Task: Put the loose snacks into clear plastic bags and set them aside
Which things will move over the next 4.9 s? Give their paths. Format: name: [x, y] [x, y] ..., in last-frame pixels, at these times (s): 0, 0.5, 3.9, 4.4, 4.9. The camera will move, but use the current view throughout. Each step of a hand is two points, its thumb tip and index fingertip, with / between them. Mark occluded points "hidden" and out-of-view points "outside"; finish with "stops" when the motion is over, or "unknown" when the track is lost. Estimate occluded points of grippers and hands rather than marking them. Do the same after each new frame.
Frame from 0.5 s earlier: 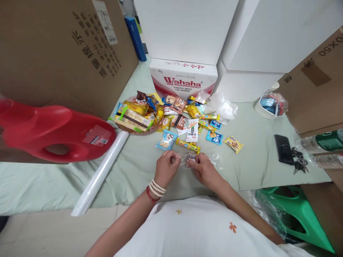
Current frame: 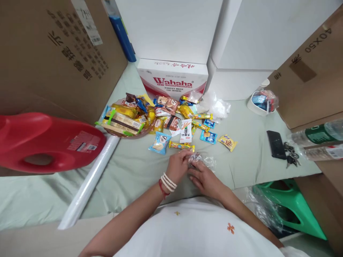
crinkled clear plastic bag: [199, 160] [204, 165] [260, 94] stops
left hand: [190, 159]/[195, 155] [196, 162]/[202, 159] unknown
right hand: [192, 178]/[184, 172] [208, 161]/[209, 163] [260, 94]/[263, 91] [235, 101]/[235, 101] [237, 115]/[237, 114]

